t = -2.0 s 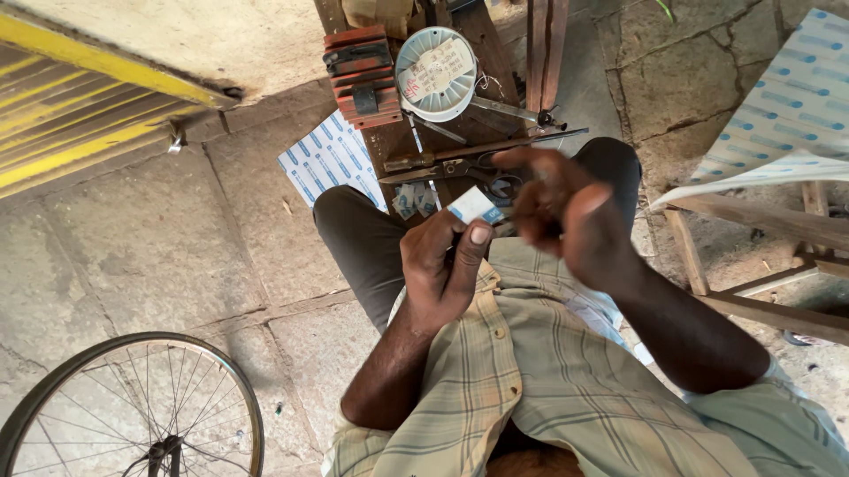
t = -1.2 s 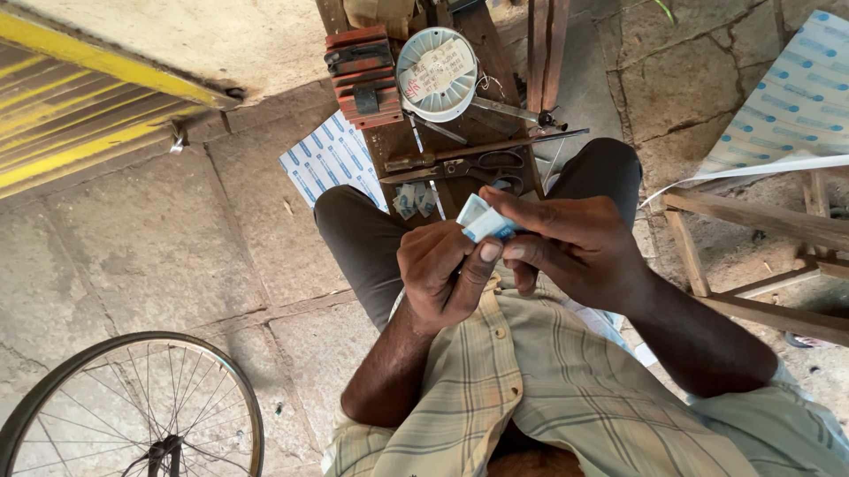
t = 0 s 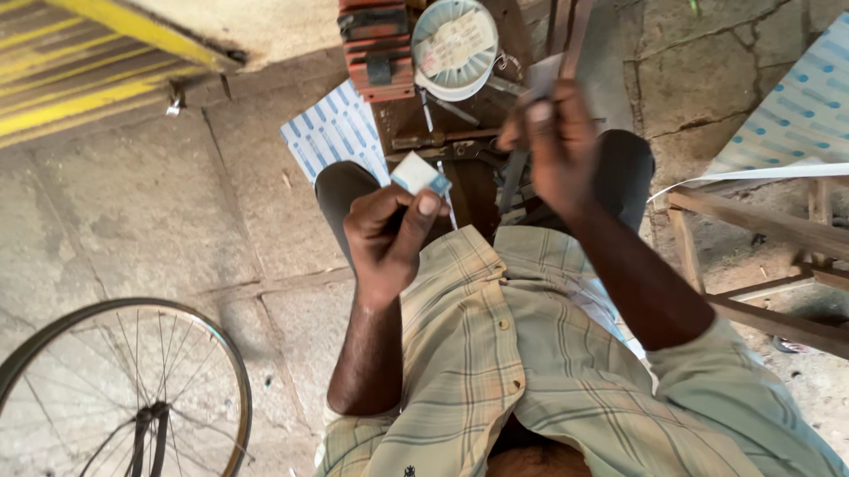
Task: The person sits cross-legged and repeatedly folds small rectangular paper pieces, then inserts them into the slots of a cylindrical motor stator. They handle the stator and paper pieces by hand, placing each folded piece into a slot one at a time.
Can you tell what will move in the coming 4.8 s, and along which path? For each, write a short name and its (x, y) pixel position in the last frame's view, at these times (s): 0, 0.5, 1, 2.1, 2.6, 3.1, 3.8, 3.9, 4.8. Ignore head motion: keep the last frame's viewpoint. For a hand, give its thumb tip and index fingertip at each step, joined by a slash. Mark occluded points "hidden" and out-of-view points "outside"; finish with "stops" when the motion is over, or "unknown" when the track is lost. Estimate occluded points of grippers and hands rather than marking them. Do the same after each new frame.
steel ruler: (527, 133) (475, 149) (491, 127) stops
large metal scissors: (454, 154) (454, 154) (454, 154) (454, 154) (454, 154) (485, 141) (774, 163) outside hidden
small white and blue paper piece: (419, 176) (408, 174) (453, 178) (458, 178) (458, 197) (511, 211) (517, 199) (503, 201) (518, 198)
left hand: (428, 199)/(431, 216) (413, 193)/(420, 210) (449, 193)/(462, 205) (454, 179)/(450, 173) (443, 199)/(445, 192) (497, 209)/(510, 179) (499, 199)/(502, 180) (488, 200)/(493, 190) (503, 193)/(507, 186)
right hand: (539, 106)/(527, 103) (461, 130)/(466, 123) (483, 164)/(460, 171) (466, 196)/(453, 165) (509, 159)/(507, 135) (544, 160)/(548, 135) (776, 232)/(797, 210) outside outside

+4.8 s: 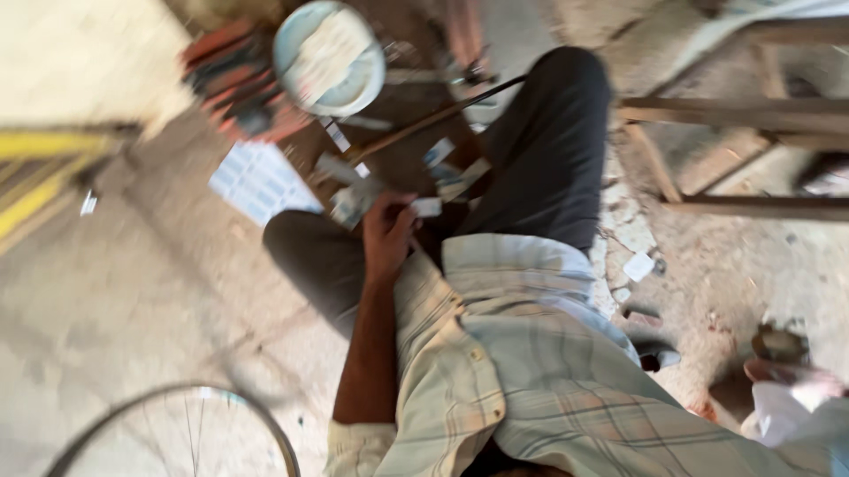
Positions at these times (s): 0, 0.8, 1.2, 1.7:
small white and blue paper piece: (426, 208) (406, 200) (403, 201) (382, 153)
left hand: (410, 208)/(411, 200) (391, 199)/(395, 194) (393, 213)/(393, 193) (329, 169)/(301, 145)
right hand: (757, 112)/(788, 96) (413, 217)/(403, 185) (418, 209)/(411, 191) (391, 168)/(382, 139)

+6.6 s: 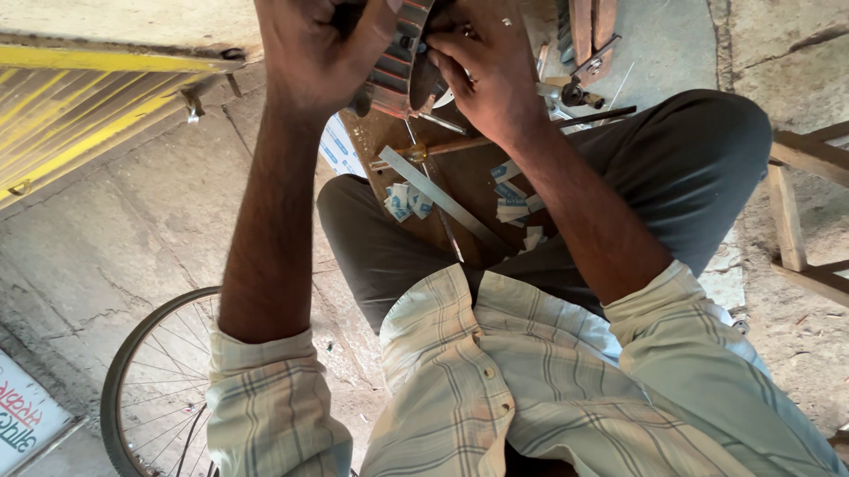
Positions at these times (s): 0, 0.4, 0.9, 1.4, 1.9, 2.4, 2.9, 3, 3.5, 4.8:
orange finned motor stator: (391, 56) (365, 49) (357, 46) (357, 41) (355, 45) (362, 41) (364, 45) (363, 46) (367, 64) (372, 106)
left hand: (385, 6)/(369, 15) outside (293, 5)/outside (306, 18)/(323, 7) (303, 7)/outside (319, 38)/(325, 18) (327, 43)/(334, 28) (325, 42)/(329, 27) (307, 40)/(324, 41) (380, 217)/(363, 198)
right hand: (431, 53)/(434, 42) (426, 47)/(446, 20) (419, 45)/(452, 20) (419, 45)/(451, 31) (421, 47)/(450, 35) (424, 45)/(450, 33) (427, 46)/(450, 31) (427, 44)/(450, 31) (434, 57)/(458, 48) (441, 209)/(449, 200)

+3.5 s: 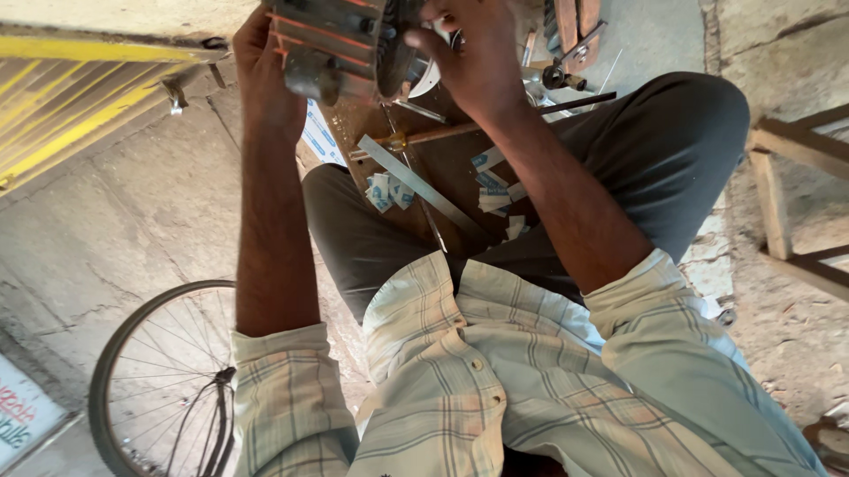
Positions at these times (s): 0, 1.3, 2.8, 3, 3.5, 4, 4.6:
orange finned motor stator: (342, 40) (348, 82) (348, 82) (348, 82) (348, 82) (348, 82) (339, 69)
small white and blue paper piece: hidden (357, 190) (384, 200) (387, 202) (387, 194) (382, 167) hidden
left hand: (283, 19)/(301, 20) (366, 202)/(348, 184) (375, 201)/(377, 204) (371, 200)/(368, 193) (374, 190)/(374, 186) (360, 176)/(368, 165) (227, 46)/(208, 12)
right hand: (408, 32)/(431, 21) (423, 189)/(430, 179) (388, 218)/(398, 209) (385, 219)/(384, 193) (386, 212)/(381, 182) (391, 168)/(388, 149) (374, 45)/(375, 32)

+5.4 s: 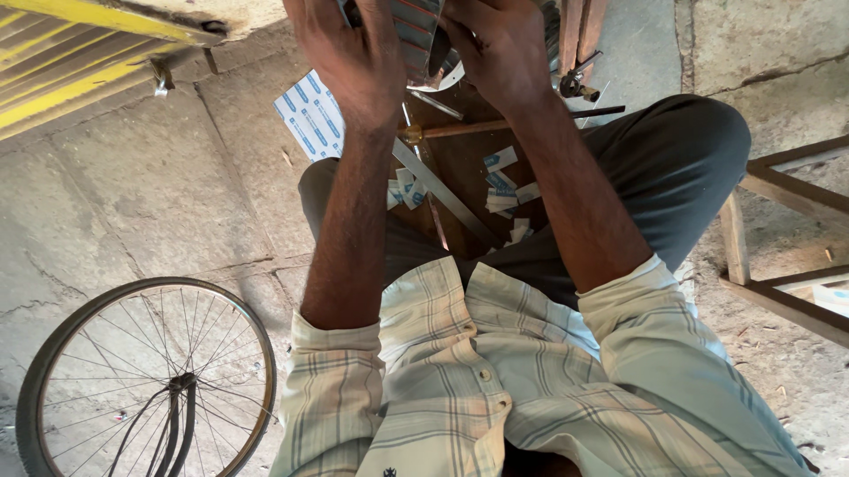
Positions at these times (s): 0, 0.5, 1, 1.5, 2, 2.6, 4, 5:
small white and blue paper piece: hidden hidden hidden hidden hidden (360, 148) (399, 145) (404, 145)
left hand: outside outside outside outside/(362, 10) outside/(355, 29) (335, 123)/(367, 93) (375, 141)/(374, 138) (385, 133)/(388, 126)
right hand: (439, 17)/(448, 16) (450, 25)/(457, 18) (459, 23)/(469, 16) (447, 16)/(451, 14) (453, 18)/(451, 12) (463, 59)/(454, 47) (399, 166)/(388, 130) (408, 154)/(401, 131)

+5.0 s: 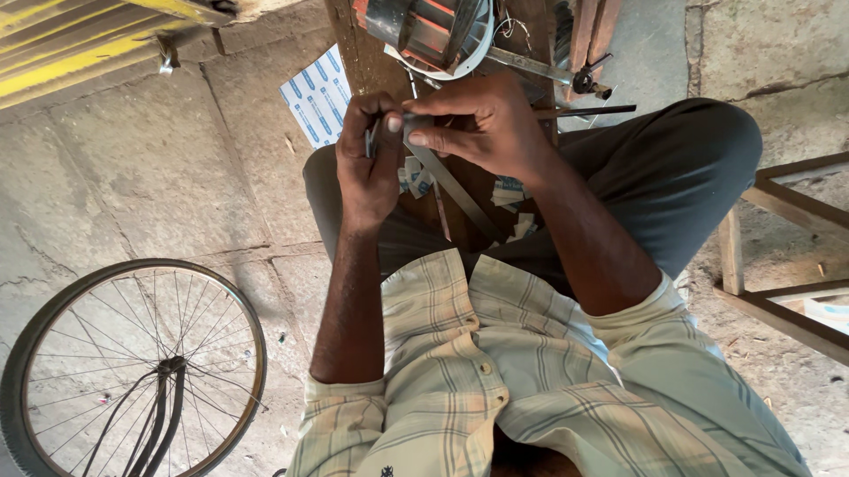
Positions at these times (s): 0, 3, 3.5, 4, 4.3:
orange finned motor stator: (424, 29) (447, 41) (446, 47) (424, 38) (424, 38)
small white and blue paper piece: (370, 140) hidden hidden hidden (399, 161)
right hand: (418, 136)/(412, 113) (486, 3)/(491, 12) (478, 15)/(481, 8) outside/(519, 5) (415, 190)/(424, 158)

